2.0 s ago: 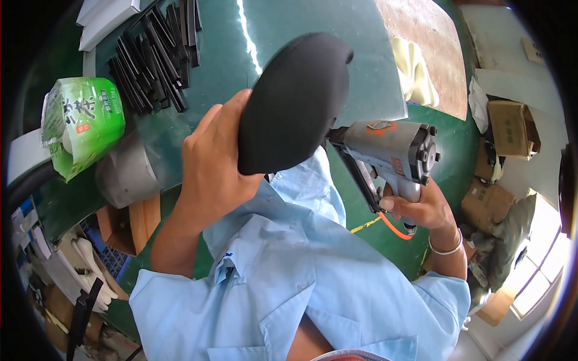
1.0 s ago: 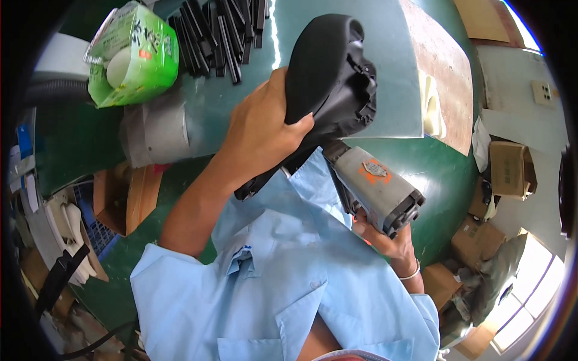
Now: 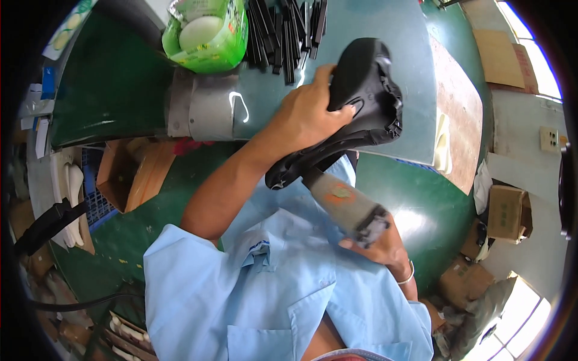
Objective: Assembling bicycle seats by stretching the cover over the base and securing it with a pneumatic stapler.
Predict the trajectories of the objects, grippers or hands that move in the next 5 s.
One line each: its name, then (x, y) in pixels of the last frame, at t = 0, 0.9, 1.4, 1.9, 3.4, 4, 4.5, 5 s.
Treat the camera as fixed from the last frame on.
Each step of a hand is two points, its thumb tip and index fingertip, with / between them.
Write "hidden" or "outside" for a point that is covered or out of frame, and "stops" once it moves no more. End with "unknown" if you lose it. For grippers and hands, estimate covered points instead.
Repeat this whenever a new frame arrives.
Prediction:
black bicycle seat: (357, 113) (344, 145) (344, 145) (344, 145) (333, 95) (338, 94) (331, 123) (334, 117)
grey pneumatic stapler: (348, 208) (412, 94) (414, 107) stops
right hand: (344, 246)/(345, 208) (409, 102)/(421, 87) unknown

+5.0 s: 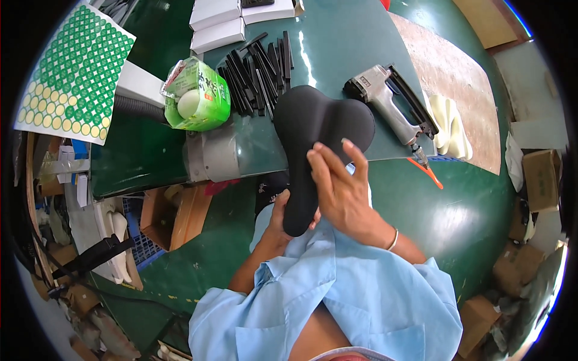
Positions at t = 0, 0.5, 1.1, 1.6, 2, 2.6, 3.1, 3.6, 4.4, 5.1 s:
black bicycle seat: (316, 140) (316, 145) (332, 148) (332, 154) (324, 157) (326, 158) (139, 156) (123, 116) hidden hidden
small round green sticker: hidden hidden (306, 167) (316, 173) (308, 172) (304, 181) hidden hidden hidden hidden
left hand: (278, 186)/(317, 189) (276, 196)/(316, 191) (302, 203)/(285, 175) (307, 228)/(279, 183) (299, 221)/(269, 190) (296, 208)/(273, 189) (171, 188)/(154, 195) (152, 136)/(132, 139) (346, 196)/(345, 186) (305, 177)/(306, 177)
right hand: (321, 179)/(315, 155) (353, 182)/(353, 169) (338, 184)/(338, 172) (347, 179)/(341, 174) (311, 182)/(307, 175) (297, 181)/(293, 174) (299, 180)/(299, 179) (308, 180)/(309, 179) (301, 180)/(300, 177) (322, 198)/(307, 195)

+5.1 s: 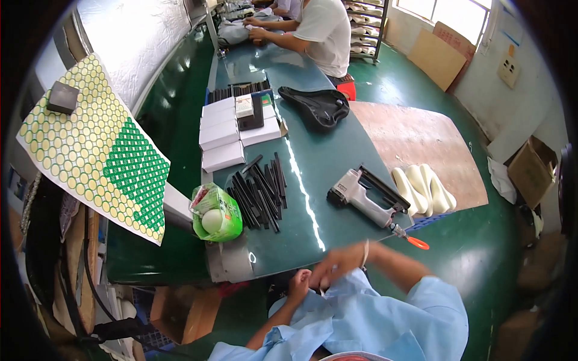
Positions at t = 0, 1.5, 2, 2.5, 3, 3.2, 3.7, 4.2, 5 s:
grey pneumatic stapler: (366, 199) (361, 191) (397, 208) (389, 249) (390, 244) (392, 252) (393, 255) (389, 254) (370, 235)
black bicycle seat: (318, 106) (279, 258) (284, 270) (290, 269) (283, 266) (274, 266) (274, 268) (285, 270) (274, 260)
left hand: (308, 273)/(309, 273) (247, 277)/(247, 265) (247, 279)/(249, 267) (255, 288)/(250, 274) (246, 277)/(243, 269) (240, 274)/(239, 267) (237, 276)/(231, 264) (245, 287)/(239, 278) (251, 277)/(236, 265)
right hand: (325, 285)/(312, 285) (359, 212)/(363, 194) (391, 234)/(392, 216) (384, 269)/(375, 258) (385, 265)/(377, 254) (389, 276)/(384, 265) (389, 277)/(385, 266) (384, 275)/(374, 262) (368, 260)/(368, 261)

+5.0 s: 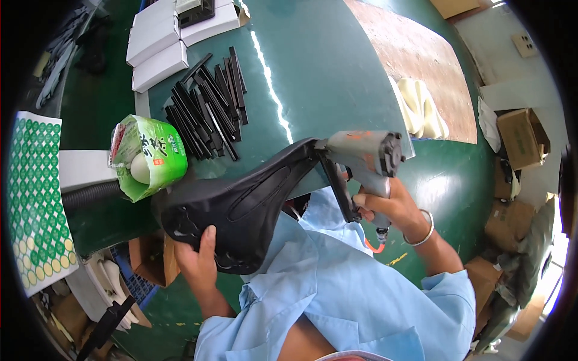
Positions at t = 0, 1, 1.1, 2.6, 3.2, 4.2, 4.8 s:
grey pneumatic stapler: (361, 164) (362, 183) (362, 182) (352, 213) (348, 229) (382, 211) (364, 199)
black bicycle seat: (233, 209) (229, 213) (228, 212) (257, 194) (255, 194) (314, 129) (289, 129)
left hand: (209, 229)/(189, 214) (200, 226)/(186, 214) (201, 224)/(187, 214) (238, 205)/(222, 190) (242, 201)/(218, 180) (313, 137)/(290, 107) (290, 135)/(268, 119)
right hand: (361, 205)/(359, 204) (373, 216)/(370, 206) (371, 216)/(369, 206) (354, 252)/(358, 242) (349, 270)/(340, 236) (368, 245)/(374, 230) (351, 238)/(356, 224)

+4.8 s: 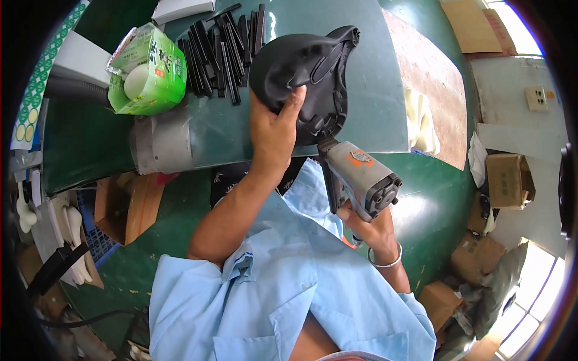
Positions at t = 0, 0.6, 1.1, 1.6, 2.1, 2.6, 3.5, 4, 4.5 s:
grey pneumatic stapler: (359, 179) (353, 175) (370, 189) (354, 181) (332, 187) (355, 187) (366, 185) (373, 193) (373, 183)
black bicycle seat: (303, 86) (283, 87) (288, 89) (285, 92) (284, 92) (307, 95) (335, 91) (329, 86) (315, 83)
left hand: (303, 91)/(284, 72) (283, 105)/(249, 81) (274, 110)/(243, 82) (273, 117)/(240, 90) (267, 118)/(236, 94) (286, 81)/(270, 77) (314, 91)/(308, 68) (306, 89)/(307, 67) (291, 102)/(277, 73)
right hand: (338, 216)/(344, 205) (334, 209)/(334, 194) (344, 224)/(346, 194) (332, 219)/(333, 197) (320, 230)/(324, 216) (341, 226)/(346, 217) (347, 218)/(349, 196) (352, 226)/(353, 212) (367, 218)/(347, 191)

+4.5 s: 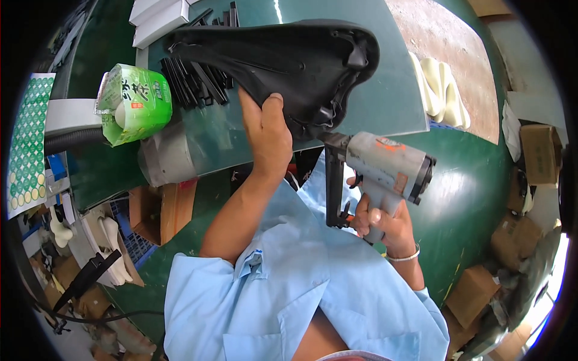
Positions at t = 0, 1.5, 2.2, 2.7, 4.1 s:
grey pneumatic stapler: (379, 173) (418, 184) (400, 180) (372, 177) (373, 68)
black bicycle seat: (298, 72) (308, 84) (303, 87) (306, 87) (234, 101)
left hand: (274, 98)/(259, 70) (284, 123)/(271, 88) (282, 129)/(268, 105) (287, 129)/(268, 105) (205, 115)/(189, 99)
right hand: (368, 215)/(354, 183) (388, 218)/(392, 203) (366, 213)/(372, 203) (343, 218)/(352, 205) (375, 96)/(390, 61)

